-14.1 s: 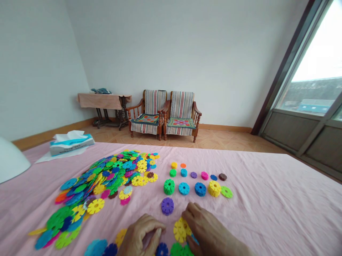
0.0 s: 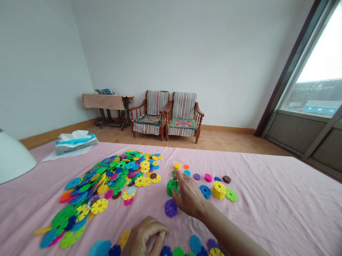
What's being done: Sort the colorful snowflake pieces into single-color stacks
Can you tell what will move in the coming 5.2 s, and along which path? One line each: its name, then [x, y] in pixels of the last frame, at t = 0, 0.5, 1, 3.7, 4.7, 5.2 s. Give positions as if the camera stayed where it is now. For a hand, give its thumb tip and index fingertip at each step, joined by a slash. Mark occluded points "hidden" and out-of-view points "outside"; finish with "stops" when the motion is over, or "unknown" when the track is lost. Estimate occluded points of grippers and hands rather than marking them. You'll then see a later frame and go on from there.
small green snowflake piece: [178, 252] [178, 252] [178, 252] [178, 252] [180, 232] [176, 171]
right hand: [176, 191]/[172, 174] [175, 193]/[170, 174] [194, 201]/[188, 194] [189, 188]/[187, 188] [187, 240]/[180, 225] [178, 174]/[177, 169]

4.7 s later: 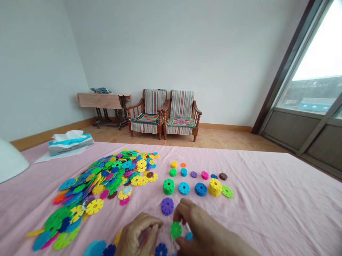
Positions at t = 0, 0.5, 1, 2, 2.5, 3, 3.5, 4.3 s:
small green snowflake piece: [176, 230] [173, 169] stops
large green snowflake piece: hidden hidden hidden hidden hidden [221, 253] [175, 183] [168, 183]
small magenta snowflake piece: [125, 201] [125, 201] [125, 201] [125, 201] [125, 200] [126, 199] [145, 187] [146, 188]
right hand: [183, 237]/[175, 223] [175, 172]/[174, 168] [177, 173]/[176, 167] outside/[221, 246] unknown

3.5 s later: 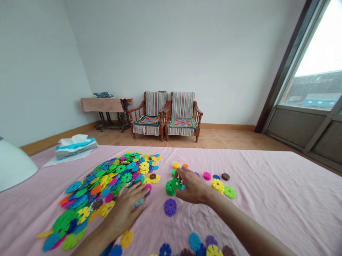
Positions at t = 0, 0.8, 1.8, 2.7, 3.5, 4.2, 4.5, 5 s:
small light blue snowflake piece: [194, 240] [194, 240] [195, 242] [194, 221] [193, 209] [186, 171] stops
right hand: [179, 192]/[176, 181] [177, 192]/[174, 182] [204, 255]/[193, 244] [203, 227]/[194, 226] [199, 215]/[193, 208] [188, 173]/[185, 170] [188, 175]/[185, 169] [181, 173]/[184, 168]

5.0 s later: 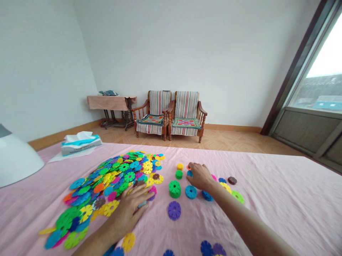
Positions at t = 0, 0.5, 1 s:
right hand: [185, 175]/[188, 169] [194, 178]/[193, 175] outside

